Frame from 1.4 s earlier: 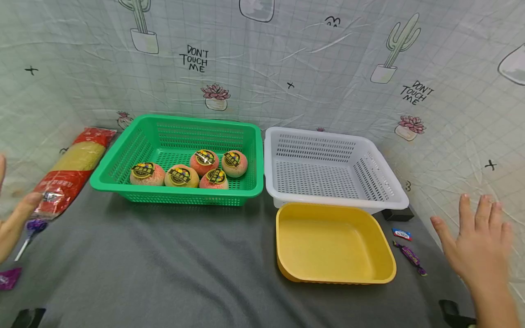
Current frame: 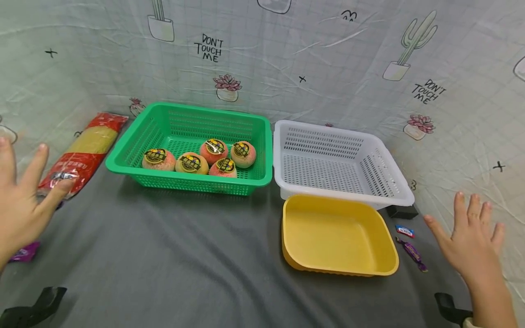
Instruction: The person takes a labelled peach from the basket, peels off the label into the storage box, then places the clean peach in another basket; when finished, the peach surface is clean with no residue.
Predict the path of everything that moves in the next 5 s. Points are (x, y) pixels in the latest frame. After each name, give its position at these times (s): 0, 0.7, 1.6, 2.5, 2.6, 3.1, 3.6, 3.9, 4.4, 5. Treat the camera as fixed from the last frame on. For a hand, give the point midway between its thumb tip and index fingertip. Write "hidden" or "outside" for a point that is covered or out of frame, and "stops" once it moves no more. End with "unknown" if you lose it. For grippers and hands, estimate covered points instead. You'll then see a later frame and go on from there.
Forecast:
red-pink peach: (223, 170) (223, 170) (223, 170) (222, 170) (223, 169) (233, 156) (234, 218) (231, 249) (232, 245) (233, 242)
black and gold fruit label: (225, 165) (225, 165) (225, 165) (225, 166) (225, 165) (237, 148) (237, 210) (231, 243) (232, 238) (233, 233)
left hand: (47, 159) (87, 144) (120, 153) (119, 152) (120, 153) (119, 153) (120, 154) (120, 153) (120, 151) (120, 160)
right hand: (443, 205) (394, 155) (237, 157) (219, 166) (220, 166) (231, 154) (230, 216) (226, 249) (228, 246) (237, 237)

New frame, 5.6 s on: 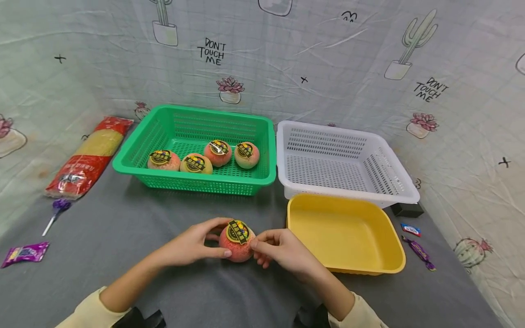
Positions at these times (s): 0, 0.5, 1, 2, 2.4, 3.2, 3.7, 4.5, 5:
red-pink peach: (237, 242) (236, 244) (237, 245) (239, 242) (239, 242) (238, 243) (238, 244) (251, 253) (315, 172)
black and gold fruit label: (238, 232) (236, 235) (237, 234) (306, 245) (304, 244) stops
left hand: (231, 237) (233, 242) (236, 242) (234, 241) (234, 241) (235, 239) (230, 184) (236, 182) (236, 182)
right hand: (248, 249) (246, 244) (247, 236) (317, 247) (315, 247) (282, 211) (238, 236) (247, 254) (310, 174)

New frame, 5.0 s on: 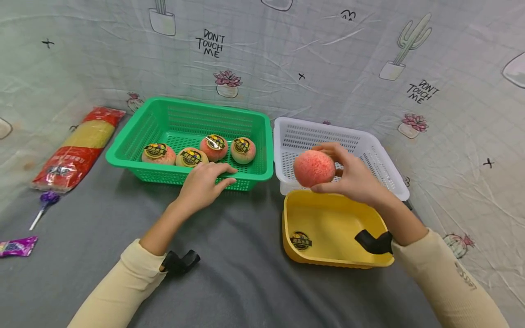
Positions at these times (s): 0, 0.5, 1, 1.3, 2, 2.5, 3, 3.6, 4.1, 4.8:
red-pink peach: (314, 169) (301, 169) (293, 171) stops
yellow peach with red blush: (192, 159) (192, 159) (192, 159) (192, 159) (192, 159) (192, 159) (188, 159) (194, 157) (226, 158) (239, 244)
black and gold fruit label: (191, 157) (191, 157) (191, 157) (191, 157) (191, 157) (191, 157) (189, 157) (195, 154) (231, 156) (243, 241)
left hand: (234, 178) (234, 178) (234, 178) (234, 178) (137, 133) (118, 143) (118, 143) (119, 143) (123, 139) (214, 199)
right hand: (309, 172) (300, 169) (292, 172) (293, 171) (240, 139) (197, 158) (189, 157) (193, 154) (222, 158) (236, 244)

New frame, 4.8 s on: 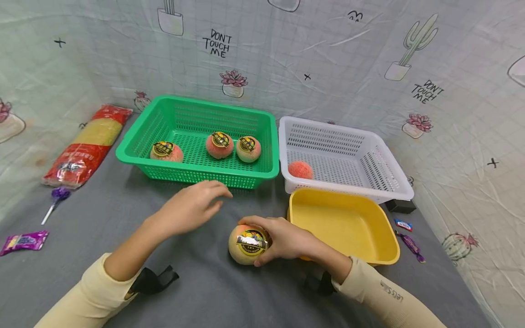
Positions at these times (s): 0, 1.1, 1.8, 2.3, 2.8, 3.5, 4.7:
yellow peach with red blush: (248, 244) (251, 245) (251, 244) (252, 244) (252, 244) (252, 245) (302, 184)
black and gold fruit label: (252, 241) (256, 245) (296, 217) (332, 239) stops
left hand: (223, 199) (247, 242) (247, 244) unknown
right hand: (244, 244) (266, 252) (308, 231) (340, 245) (336, 235) (260, 234) (300, 187)

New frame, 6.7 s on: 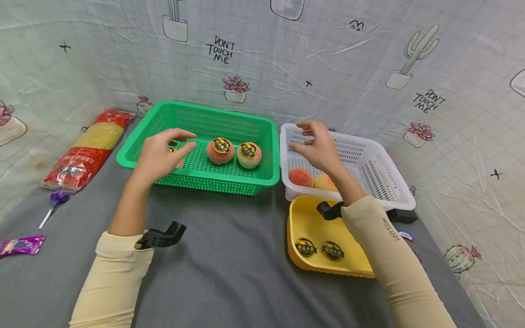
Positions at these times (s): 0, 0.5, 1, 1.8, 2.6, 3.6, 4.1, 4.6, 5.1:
pale speckled pink peach: (249, 156) (249, 156) (245, 156) (241, 160) (253, 237) (252, 261) stops
black and gold fruit label: (249, 149) (249, 149) (241, 151) (239, 155) (255, 233) (251, 263) (257, 262) (258, 262) (306, 225)
left hand: (194, 142) (134, 145) (131, 146) (133, 146) (145, 135) (243, 256) (255, 262) stops
right hand: (292, 135) (243, 146) (238, 156) (237, 160) (248, 239) (257, 261) (266, 270) (271, 263) (315, 231)

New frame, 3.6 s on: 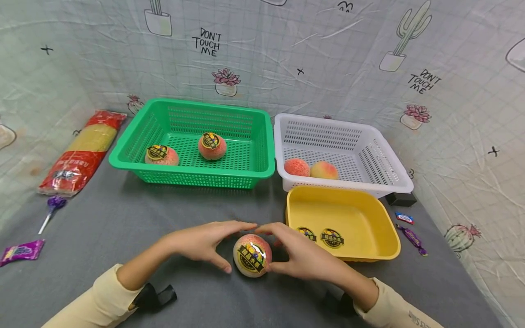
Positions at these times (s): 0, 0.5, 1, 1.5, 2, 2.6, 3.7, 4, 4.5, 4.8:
pale speckled pink peach: (252, 255) (252, 254) (253, 253) (253, 253) (253, 253) (253, 254) (266, 245) (322, 180) (354, 171) (347, 174)
black and gold fruit label: (251, 257) (256, 256) (257, 256) (305, 216) stops
left hand: (243, 250) (255, 256) (254, 256) (253, 255) (254, 255) (251, 244) (241, 177) stops
right hand: (257, 254) (266, 263) (271, 256) (314, 221) (315, 222) (293, 216) (262, 245) (319, 182) (351, 169) (344, 174)

